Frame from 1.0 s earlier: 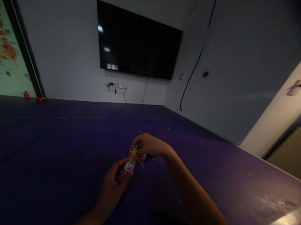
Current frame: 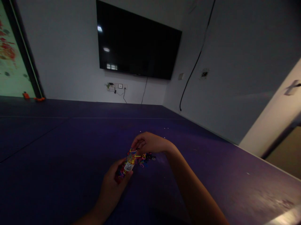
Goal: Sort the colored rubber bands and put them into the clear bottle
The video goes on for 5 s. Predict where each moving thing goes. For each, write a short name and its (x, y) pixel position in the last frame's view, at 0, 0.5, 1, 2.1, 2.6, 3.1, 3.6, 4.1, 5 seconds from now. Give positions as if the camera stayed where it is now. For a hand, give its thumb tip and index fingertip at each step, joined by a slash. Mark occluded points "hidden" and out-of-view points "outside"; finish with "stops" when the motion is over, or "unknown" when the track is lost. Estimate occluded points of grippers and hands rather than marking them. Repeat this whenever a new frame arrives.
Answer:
clear plastic bottle: (126, 167) (126, 167) (125, 166) (128, 171) (128, 173) (125, 169) (120, 163) (122, 164) (124, 166)
left hand: (131, 170)/(128, 161) (131, 170)/(127, 161) (130, 168)/(126, 160) (131, 174)/(128, 163) (132, 175)/(128, 164) (130, 171)/(125, 161) (125, 164)/(119, 156) (127, 167)/(122, 158) (130, 169)/(125, 160)
right hand: (138, 155)/(131, 151) (138, 153)/(131, 149) (131, 148)/(128, 143) (133, 161)/(122, 151) (130, 163)/(123, 155) (132, 157)/(127, 149) (138, 197)/(131, 175) (133, 172)/(132, 171) (145, 153)/(144, 155)

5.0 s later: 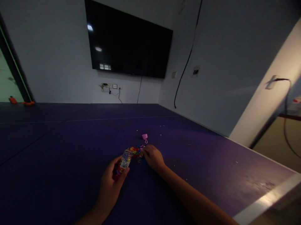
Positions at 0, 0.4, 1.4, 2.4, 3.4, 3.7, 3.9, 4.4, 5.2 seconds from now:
bunch of mostly pink rubber bands: hidden hidden hidden (139, 150) (137, 145) (133, 146) (131, 150) stops
right hand: (142, 151)/(142, 154) (137, 158)/(138, 166) (138, 163)/(137, 149) (140, 156)/(137, 152) (139, 145)/(136, 145) (134, 150)/(131, 150) (134, 153)/(131, 154) (135, 154)/(132, 154) (134, 155)/(129, 151)

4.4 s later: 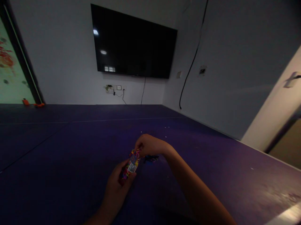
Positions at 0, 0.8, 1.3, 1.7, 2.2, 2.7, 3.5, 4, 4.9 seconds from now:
bunch of mostly pink rubber bands: (136, 154) (136, 154) (136, 155) (133, 156) (131, 158) (131, 158) (133, 161) hidden hidden
right hand: (139, 157)/(136, 156) (139, 157)/(134, 154) (139, 156)/(132, 151) (136, 150)/(133, 149) (141, 144)/(133, 142) (135, 154)/(127, 150) (131, 161)/(124, 150) (134, 166)/(125, 158) (138, 162)/(130, 155)

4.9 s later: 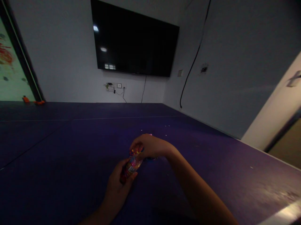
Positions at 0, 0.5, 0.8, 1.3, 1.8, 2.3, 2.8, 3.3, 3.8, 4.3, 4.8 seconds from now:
right hand: (138, 160)/(130, 153) (135, 161)/(129, 155) (134, 165)/(129, 157) (134, 166)/(129, 158) (134, 166)/(128, 161) (136, 166)/(132, 159) (136, 164)/(130, 159) (147, 147)/(142, 140) (150, 156)/(148, 148) (149, 165)/(147, 154) (148, 160)/(145, 158)

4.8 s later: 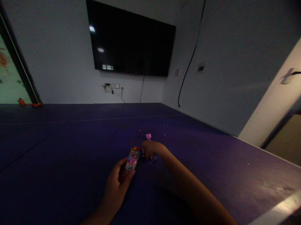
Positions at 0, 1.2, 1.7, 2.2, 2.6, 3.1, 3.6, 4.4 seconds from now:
bunch of dark rubber bands: (147, 156) (134, 144) (133, 147) (134, 150) (134, 154) (133, 156) (132, 157) (129, 158)
right hand: (148, 160)/(145, 158) (136, 148)/(131, 146) (134, 151)/(129, 150) (135, 155)/(130, 152) (136, 156)/(131, 152) (139, 149)/(130, 150) (136, 146)/(130, 145) (130, 154)/(125, 150)

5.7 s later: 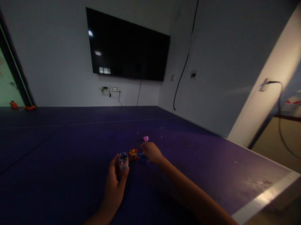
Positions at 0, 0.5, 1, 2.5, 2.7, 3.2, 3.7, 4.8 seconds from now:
clear plastic bottle: (123, 164) (124, 164) (125, 164) (127, 171) (127, 172) (128, 179) (127, 178) (127, 175)
right hand: (143, 148)/(142, 150) (147, 147)/(143, 152) (143, 150)/(140, 156) (133, 183)/(129, 166) (131, 191)/(127, 172) (129, 197)/(125, 179) (129, 188)/(127, 176) (135, 167)/(137, 166)

